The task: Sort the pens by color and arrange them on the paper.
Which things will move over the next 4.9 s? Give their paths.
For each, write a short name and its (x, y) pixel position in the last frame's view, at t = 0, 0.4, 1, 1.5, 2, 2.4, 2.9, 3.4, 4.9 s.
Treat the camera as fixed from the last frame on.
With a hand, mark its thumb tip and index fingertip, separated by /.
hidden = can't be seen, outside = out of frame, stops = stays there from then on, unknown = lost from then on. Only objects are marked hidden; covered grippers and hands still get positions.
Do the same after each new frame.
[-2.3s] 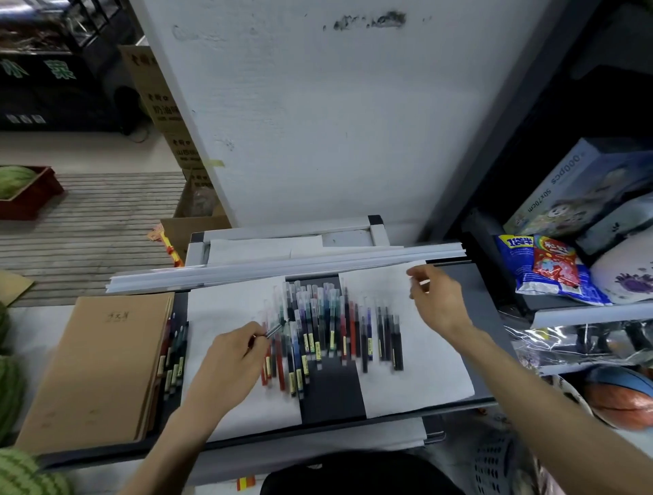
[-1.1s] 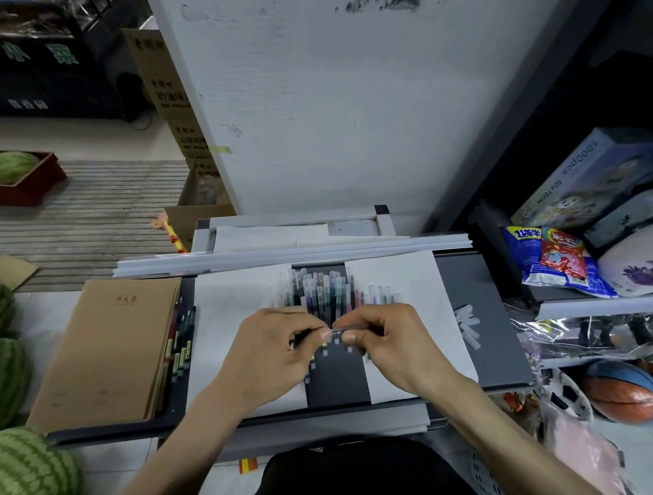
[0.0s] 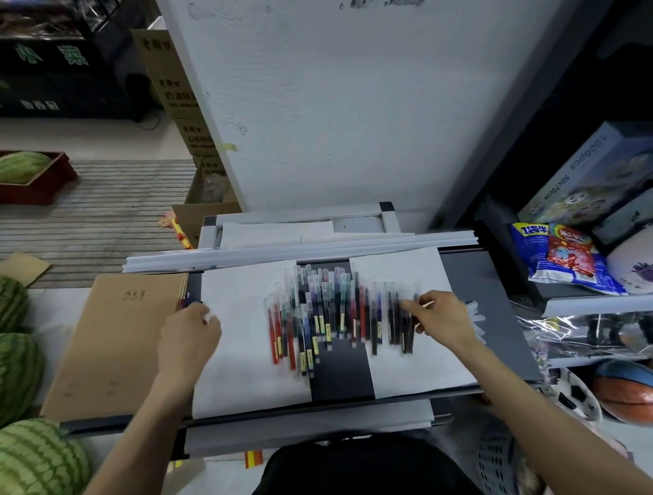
black pen: hidden (200, 312) (203, 318) (245, 318) (325, 322) (340, 322) (344, 334) (369, 341) (419, 339)
clear pen cap: hidden hidden hidden (461, 296) (376, 310) (374, 312) (366, 327) (392, 309) (417, 312)
left hand: (208, 318)/(210, 322) (196, 327)/(192, 333) (203, 336)/(197, 349) (247, 325)/(245, 328) (319, 328)/(323, 329) (335, 328)/(340, 324) (340, 332)/(343, 341) (326, 336)/(334, 336) (192, 335)/(186, 339)
right hand: (404, 299)/(415, 310) (407, 308)/(420, 325) (474, 313)/(467, 301) (468, 298)/(470, 298) (374, 315)/(367, 310) (374, 313)/(365, 307) (365, 329)/(357, 329) (378, 317)/(375, 328) (471, 310)/(465, 305)

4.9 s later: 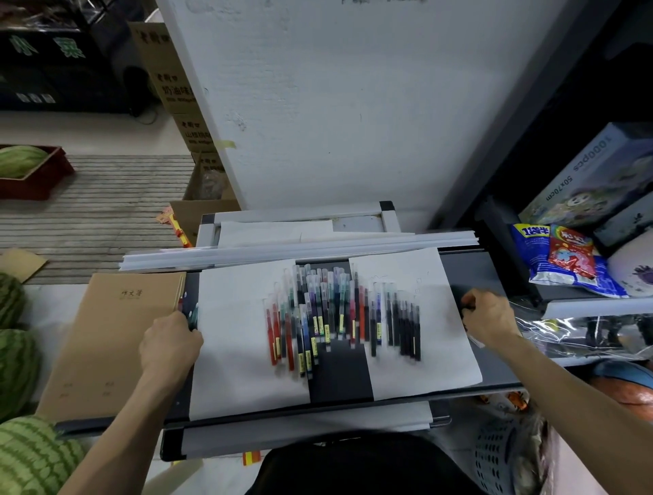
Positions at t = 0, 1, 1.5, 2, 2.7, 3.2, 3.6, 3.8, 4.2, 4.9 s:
teal pen: (193, 319) (323, 315) (338, 329) (354, 335) (417, 338) (427, 340) stops
teal pen: hidden hidden hidden hidden hidden hidden (194, 323) (194, 322) (192, 319) (330, 336)
clear pen cap: (465, 307) (376, 299) (365, 322) (366, 333) (425, 311) (430, 311) (422, 313) (422, 313) (422, 313) hidden
clear pen cap: hidden hidden hidden hidden hidden hidden hidden hidden (469, 303) (362, 322)
left hand: (189, 335)/(183, 339) (323, 319)/(327, 326) (335, 328)/(339, 332) (351, 332)/(345, 352) (239, 332)/(242, 325) (187, 342)/(185, 351) (191, 344)/(187, 351) (188, 347)/(184, 353) (186, 341)/(187, 349) (322, 337)/(326, 338)
right hand: (471, 311)/(465, 306) (378, 306)/(370, 292) (360, 328)/(356, 320) (368, 332)/(365, 330) (423, 306)/(425, 315) (423, 312)/(429, 323) (474, 319)/(465, 311) (499, 330)/(481, 316) (472, 307)/(474, 309) (363, 321)/(354, 319)

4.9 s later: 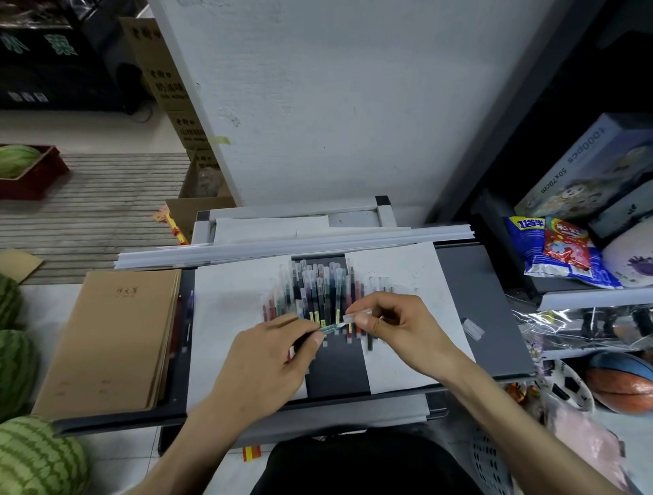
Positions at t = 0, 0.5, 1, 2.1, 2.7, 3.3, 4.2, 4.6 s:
teal pen: (324, 330) (331, 331) (341, 322) (373, 315) (375, 317) (375, 317) (375, 317) hidden
purple pen: (190, 316) (190, 316) (190, 316) (190, 309) (199, 306) (300, 315) (314, 318) (328, 323)
clear pen cap: (357, 315) (352, 324) (363, 312) (374, 286) hidden hidden hidden hidden
clear pen cap: hidden hidden hidden hidden hidden (474, 320) (437, 297) (368, 318)
left hand: (316, 331)/(321, 332) (322, 332)/(326, 335) (340, 324)/(341, 339) (185, 326)/(182, 337) (199, 316)/(195, 329) (295, 328)/(292, 333) (302, 327)/(307, 333) (323, 324)/(322, 330)
right hand: (357, 315)/(349, 313) (352, 326)/(343, 325) (348, 319)/(346, 326) (361, 298)/(386, 303) (409, 298)/(411, 308) (481, 334)/(479, 321) (434, 301)/(436, 296) (363, 325)/(359, 314)

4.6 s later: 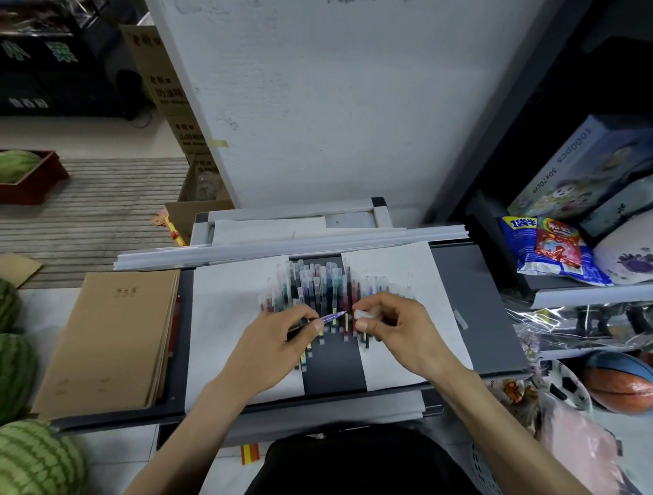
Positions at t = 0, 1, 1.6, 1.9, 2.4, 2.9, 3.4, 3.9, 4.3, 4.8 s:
purple pen: (324, 319) (327, 321) (325, 323) (327, 323) (338, 318) (352, 317) stops
red pen: (173, 331) (173, 331) (173, 331) (173, 331) (173, 331) (173, 331) (180, 305) (207, 301) (287, 313) (332, 318)
clear pen cap: (363, 314) (364, 297) (351, 313) (344, 316) (356, 302) (358, 290) hidden hidden hidden hidden
clear pen cap: (460, 319) (460, 319) (460, 319) (460, 319) (460, 319) (460, 319) (460, 319) (459, 318) (458, 317) (393, 301)
left hand: (319, 319)/(318, 326) (318, 323)/(321, 327) (318, 324)/(319, 330) (320, 323)/(323, 330) (338, 313)/(331, 338) (224, 326)/(223, 327) (177, 338)/(175, 338) (207, 326)/(200, 328) (280, 328)/(281, 341) (325, 324)/(324, 335)
right hand: (358, 321)/(354, 310) (369, 291)/(360, 302) (358, 309)/(351, 310) (353, 309)/(345, 310) (343, 312)/(335, 321) (353, 287)/(369, 304) (361, 287)/(376, 310) (436, 307)/(438, 299) (462, 319)/(464, 323) (397, 304)/(388, 306)

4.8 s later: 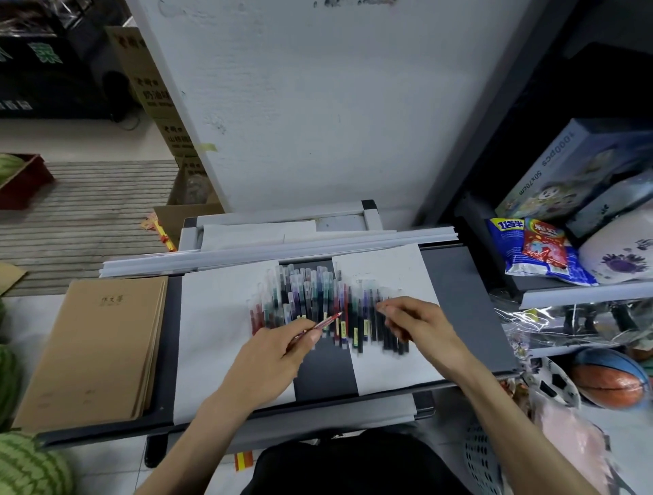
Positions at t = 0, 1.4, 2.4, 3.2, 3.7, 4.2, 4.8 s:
red pen: (320, 325) (324, 317) (348, 317) (350, 306) (350, 306) (350, 306) hidden
clear pen cap: (382, 306) (342, 314) (350, 287) hidden hidden hidden hidden
bunch of black pens: hidden hidden hidden (390, 304) (383, 299) (387, 292) (399, 292)
left hand: (315, 331)/(314, 341) (325, 321)/(317, 336) (331, 337)/(337, 332) (350, 337)/(361, 318) (339, 342)/(346, 332) (336, 339)/(338, 327) (370, 318)/(339, 301)
right hand: (387, 308)/(378, 311) (348, 317)/(342, 320) (339, 294)/(361, 300) (371, 318)/(406, 309) (371, 310)/(396, 307) (388, 309)/(402, 304) (395, 298)/(400, 310)

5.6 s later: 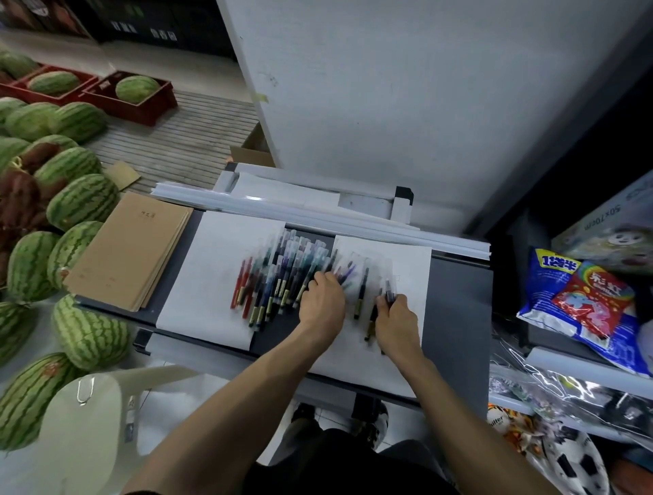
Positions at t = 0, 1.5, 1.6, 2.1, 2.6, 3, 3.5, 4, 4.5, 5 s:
bunch of black pens: (389, 296) (401, 307) (399, 304) (392, 281) (362, 279) (389, 279) (398, 302) (403, 305) (397, 310) (422, 348)
bunch of mixed-color pens: (337, 276) (340, 295) (339, 295) (333, 284) (320, 287) (320, 278) (344, 287) (343, 295) (341, 289) (352, 307)
left hand: (330, 288)/(327, 279) (348, 292)/(340, 298) (346, 291)/(337, 301) (342, 281)/(344, 279) (328, 297)/(324, 300) (334, 276)/(336, 280) (356, 277)/(344, 304) (357, 280)/(347, 308) (361, 285)/(353, 301) (379, 305)/(364, 314)
right hand: (382, 296)/(385, 310) (384, 292)/(394, 315) (385, 291)/(396, 313) (378, 275)/(388, 302) (354, 292)/(363, 299) (374, 275)/(370, 293) (382, 281)/(388, 310) (384, 285)/(385, 312) (377, 285)/(384, 305) (395, 307)/(409, 334)

